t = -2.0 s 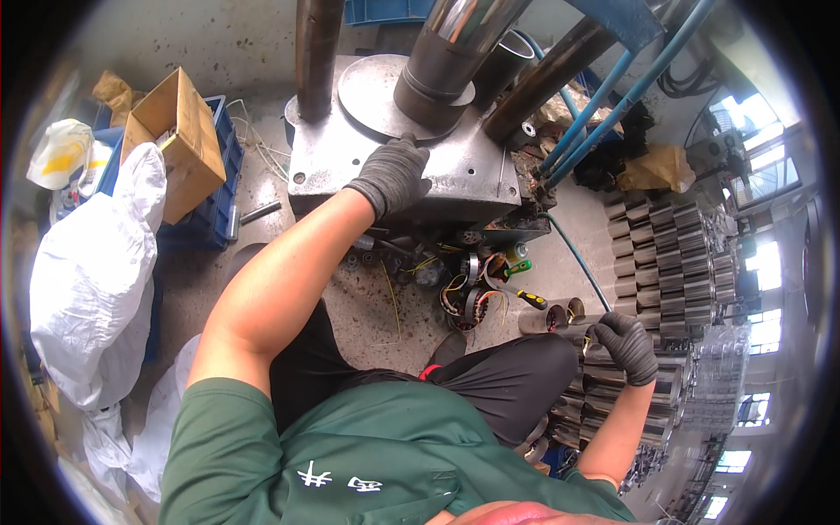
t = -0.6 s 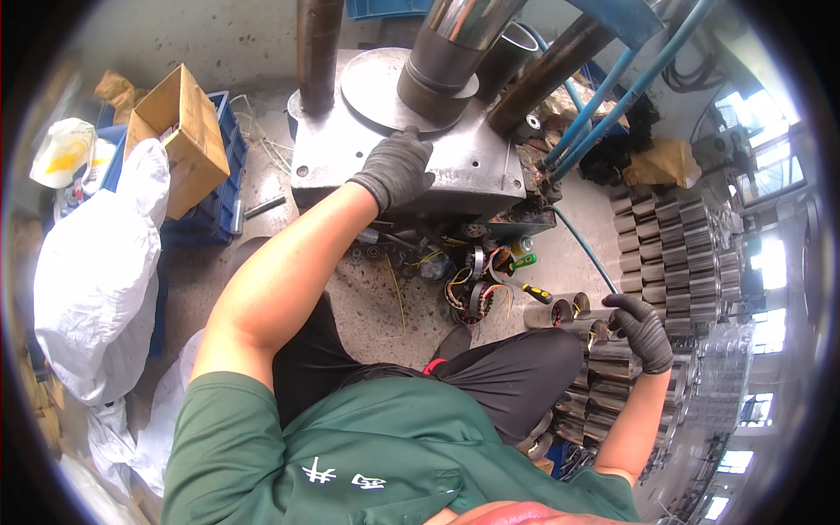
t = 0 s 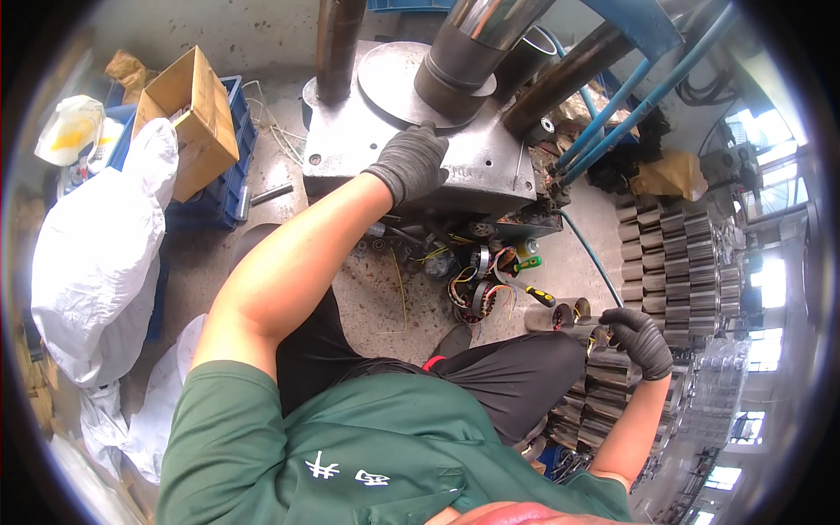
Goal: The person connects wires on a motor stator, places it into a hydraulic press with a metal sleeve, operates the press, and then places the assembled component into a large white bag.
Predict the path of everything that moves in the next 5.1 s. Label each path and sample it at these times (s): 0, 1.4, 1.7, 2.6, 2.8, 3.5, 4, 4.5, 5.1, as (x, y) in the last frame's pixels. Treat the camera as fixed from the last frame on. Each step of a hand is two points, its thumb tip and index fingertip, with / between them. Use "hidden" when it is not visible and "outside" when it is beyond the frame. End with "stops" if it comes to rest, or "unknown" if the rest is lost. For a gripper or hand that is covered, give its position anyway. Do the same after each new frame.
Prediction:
blue press lever with metal ball knob: (595, 260) (626, 209) (629, 211) (628, 212) (632, 212) (626, 233) (608, 255) stops
shiny steel sleeve with stator: (497, 17) (497, 17) (497, 17) (497, 17) (497, 17) (497, 17) (497, 17) (526, 10) (530, 176)
dark gray metal pressing tube: (461, 63) (461, 63) (461, 63) (461, 63) (461, 63) (461, 63) (461, 63) (461, 63) (511, 95)
left hand: (442, 173)/(434, 148) (341, 111)/(341, 95) (350, 108)/(346, 95) (425, 178)/(429, 147) (445, 220)/(460, 180) (425, 152)/(421, 140) (487, 253)/(493, 249) (495, 145)/(493, 137) (463, 119)/(467, 102)
right hand: (613, 328)/(604, 319) (695, 172)/(698, 172) (695, 174)/(698, 177) (695, 175)/(698, 178) (695, 176)/(699, 179) (687, 228)/(690, 227) (609, 122)/(614, 101) outside (481, 216)/(488, 201)

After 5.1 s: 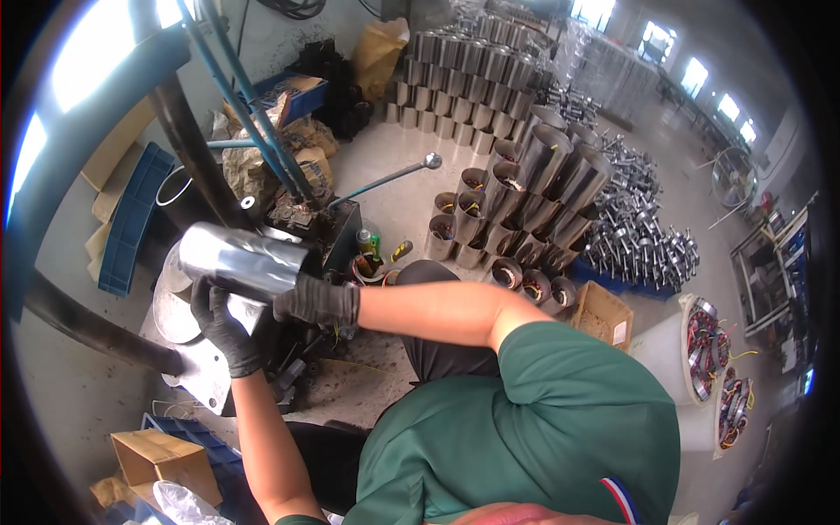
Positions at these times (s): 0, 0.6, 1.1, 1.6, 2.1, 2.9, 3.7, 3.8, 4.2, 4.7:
shiny steel sleeve with stator: (256, 265) (279, 286) (304, 290) (361, 332) (423, 206) (465, 307) hidden hidden hidden hidden
dark gray metal pressing tube: (199, 249) (213, 267) (230, 266) (247, 291) (245, 287) (231, 306) (260, 286) (261, 282) (262, 279) (240, 256)
left hand: (211, 290)/(202, 277) (221, 237)/(208, 251) (230, 244)/(220, 237) (216, 235)/(202, 248) (205, 245)/(201, 251) (191, 246)/(185, 255) (203, 242)/(199, 243) (204, 249)/(198, 246) (235, 292)/(222, 291) (216, 272)/(240, 268)
right hand: (279, 313)/(268, 305) (290, 296)/(287, 304) (310, 313)/(308, 306) (373, 314)/(361, 317) (428, 187)/(419, 193) (451, 326)/(454, 325) (447, 249)/(444, 242) (427, 234)/(421, 225) (282, 280)/(275, 288) (244, 268)/(231, 264)

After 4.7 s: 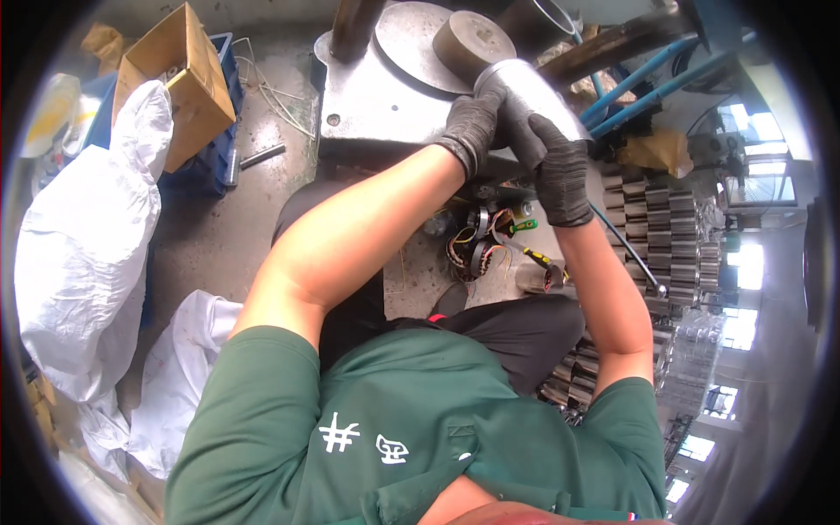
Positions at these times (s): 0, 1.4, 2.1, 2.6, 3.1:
crumpled white woven bag: (177, 381) (177, 381) (177, 381) (190, 455) (188, 417)
left hand: (499, 86)/(497, 108) (416, 59)/(413, 49) (233, 451)/(212, 453) (210, 403)/(191, 411) (210, 397)/(205, 390)

